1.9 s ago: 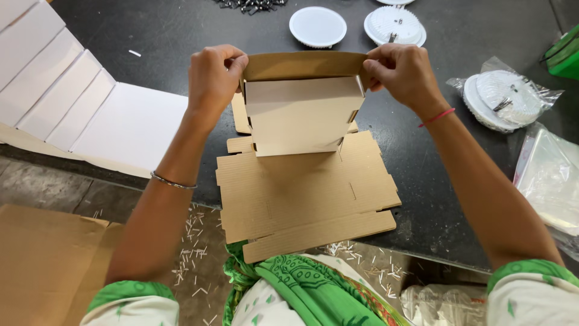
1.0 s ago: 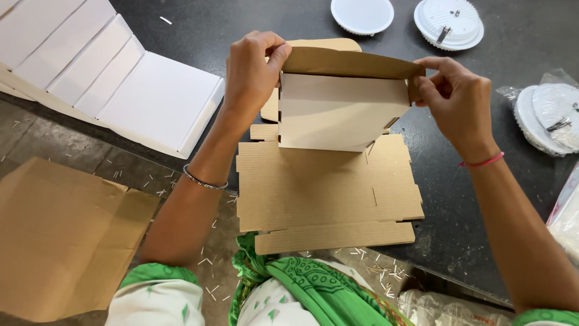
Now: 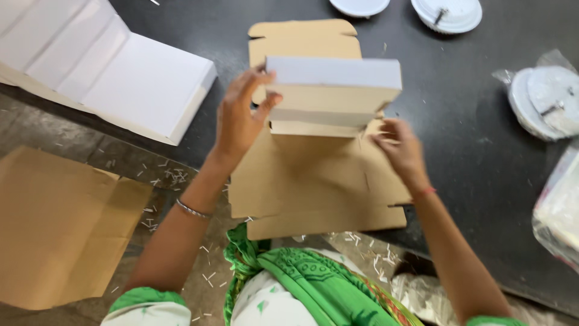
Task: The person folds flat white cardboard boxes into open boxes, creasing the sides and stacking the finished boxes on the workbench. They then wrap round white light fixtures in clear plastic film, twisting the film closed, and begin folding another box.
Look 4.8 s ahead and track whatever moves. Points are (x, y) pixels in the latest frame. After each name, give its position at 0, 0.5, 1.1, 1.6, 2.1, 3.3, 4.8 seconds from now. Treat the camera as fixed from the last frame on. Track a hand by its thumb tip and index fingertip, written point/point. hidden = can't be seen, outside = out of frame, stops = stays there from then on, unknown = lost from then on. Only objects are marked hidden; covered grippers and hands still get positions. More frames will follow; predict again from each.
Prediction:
white cardboard box: (331, 95) (332, 89) (340, 130) (306, 161) (248, 152) (133, 76) (133, 76)
white cardboard box with brown inside: (315, 158) (315, 158) (315, 158) (315, 158) (315, 158) (277, 126) (313, 138)
left hand: (281, 97)/(270, 75) (278, 106)/(275, 61) (258, 184)/(268, 135) (213, 157)/(223, 157) (166, 141)/(176, 145) (189, 169)/(184, 162) (316, 198)/(296, 173)
right hand: (372, 134)/(381, 121) (370, 182)/(364, 196) (399, 131)/(359, 147) (350, 157)/(340, 159) (280, 149)/(275, 142) (235, 111)/(244, 103) (333, 189)/(351, 165)

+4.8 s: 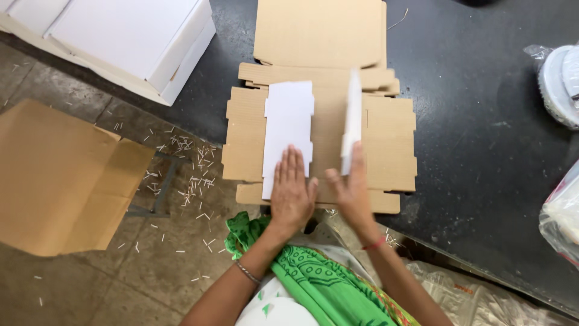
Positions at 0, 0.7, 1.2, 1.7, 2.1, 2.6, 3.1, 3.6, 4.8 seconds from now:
white cardboard box with brown inside: (317, 113) (315, 116) (320, 104) (320, 112) (320, 116) (324, 125) (325, 124) (330, 116) (330, 110)
left hand: (313, 180)/(294, 150) (267, 71)/(265, 89) (277, 87)/(260, 79) (305, 97)/(303, 81) (272, 35)/(271, 63) (201, 133)/(217, 134) (302, 211)/(299, 189) (275, 176)/(268, 156) (253, 63)/(279, 81)
right hand: (332, 172)/(357, 147) (364, 89)/(359, 87) (364, 102)/(370, 91) (329, 103)/(349, 86) (402, 62)/(381, 95) (453, 143)/(419, 143) (317, 228)/(326, 201) (332, 201)/(324, 183) (348, 180)/(331, 168)

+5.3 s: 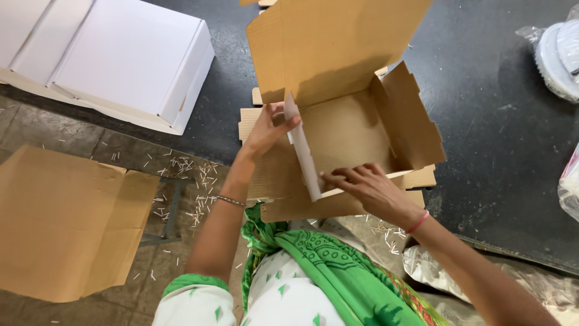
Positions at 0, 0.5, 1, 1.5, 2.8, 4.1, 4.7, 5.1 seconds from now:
white cardboard box with brown inside: (344, 118) (347, 122) (347, 117) (357, 114) (354, 105) (361, 104) (347, 95) (341, 106)
round white light fixture in clear plastic: (565, 54) (565, 54) (565, 54) (565, 54) (565, 54) (565, 54) (565, 54) outside
left hand: (299, 118)/(289, 102) (313, 122)/(290, 107) (298, 121)/(284, 104) (362, 190)/(356, 165) (298, 148)/(301, 151) (360, 164)/(352, 156) (402, 173)/(387, 147) (413, 175)/(406, 153)
right hand: (360, 192)/(324, 176) (349, 196)/(338, 188) (327, 197)/(340, 173) (381, 181)/(373, 165) (408, 154)/(401, 150) (372, 169)/(376, 146) (410, 140)/(423, 112) (570, 70)/outside

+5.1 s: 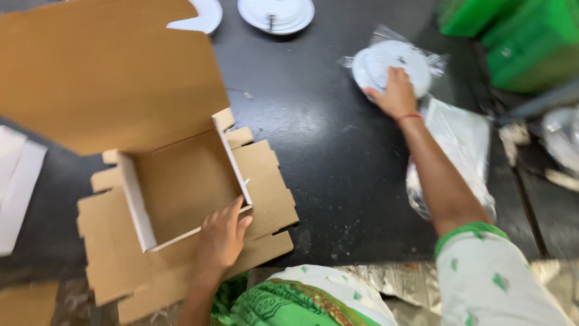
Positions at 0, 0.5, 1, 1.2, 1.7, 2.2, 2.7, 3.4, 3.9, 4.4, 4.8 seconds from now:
white cardboard box with brown inside: (176, 168) (183, 160) (183, 160) (183, 160) (186, 159) (204, 187) (194, 179) (161, 117) (160, 114) (160, 115) (159, 120)
round white light fixture in clear plastic: (398, 69) (347, 104) (176, 192) (183, 189) (178, 193) hidden hidden hidden hidden hidden hidden
left hand: (249, 218)/(241, 198) (226, 210)/(219, 194) (101, 224)/(93, 212) (86, 203)/(46, 193) (77, 120)/(30, 107) (160, 254)/(151, 222) (154, 255)/(128, 220) (26, 118)/(29, 116) (24, 99)/(28, 96) (31, 111)/(29, 107) (61, 150)/(43, 134)
right hand: (363, 87)/(390, 64) (354, 137)/(356, 109) (206, 223)/(179, 210) (209, 198)/(199, 175) (199, 81)/(189, 57) (262, 190)/(240, 172) (254, 194)/(239, 163) (202, 58)/(196, 50) (192, 61)/(187, 46) (189, 63)/(178, 45) (200, 91)/(199, 82)

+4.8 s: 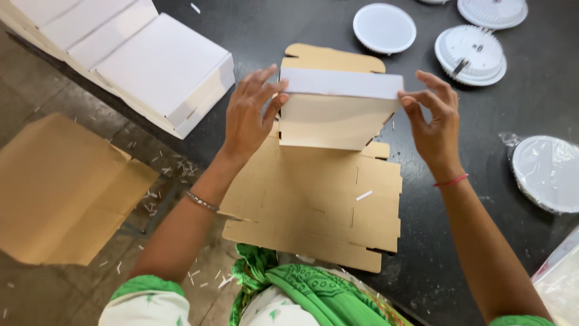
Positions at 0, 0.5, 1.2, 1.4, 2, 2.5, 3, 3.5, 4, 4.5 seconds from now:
white cardboard box with brown inside: (337, 107) (340, 159) (341, 176) (346, 183) (281, 183) (217, 84) (164, 51) (155, 55) stops
white cardboard box with brown inside: (315, 177) (315, 177) (315, 177) (315, 177) (315, 177) (315, 177) (315, 177) (315, 177) (293, 154) (309, 174)
left hand: (287, 97)/(285, 80) (277, 178)/(276, 161) (286, 189)/(290, 193) (245, 199)/(246, 193) (201, 174)/(208, 178) (175, 157)/(169, 151) (179, 112)/(127, 95) (168, 109)/(126, 90) (225, 183)/(211, 164) (228, 195)/(216, 176)
right hand: (403, 105)/(403, 96) (417, 146)/(377, 159) (390, 183)/(372, 184) (397, 192)/(377, 189) (324, 182)/(320, 169) (267, 111)/(256, 104) (194, 78)/(231, 54) (206, 84)/(221, 70) (332, 178)/(349, 154) (348, 234)/(367, 219)

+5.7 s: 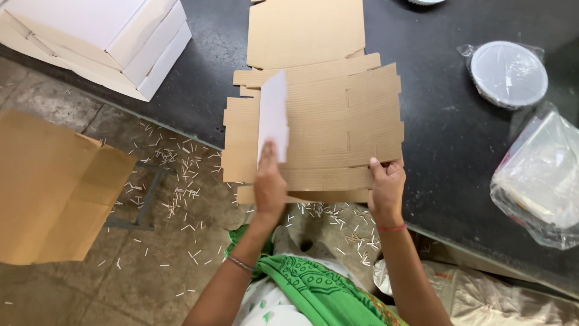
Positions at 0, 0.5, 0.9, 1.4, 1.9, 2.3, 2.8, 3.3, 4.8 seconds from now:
left hand: (273, 165)/(269, 144) (304, 159)/(294, 131) (273, 65)/(266, 74) (287, 79)/(284, 59) (277, 37)/(281, 58) (236, 43)/(250, 51) (288, 182)/(280, 161) (271, 140)/(269, 128) (267, 37)/(292, 53)
right hand: (371, 161)/(373, 151) (335, 137)/(333, 132) (351, 76)/(350, 82) (341, 87)/(359, 72) (357, 62)/(349, 78) (394, 74)/(368, 83) (308, 195)/(319, 176) (307, 179)/(304, 155) (321, 157)/(319, 152)

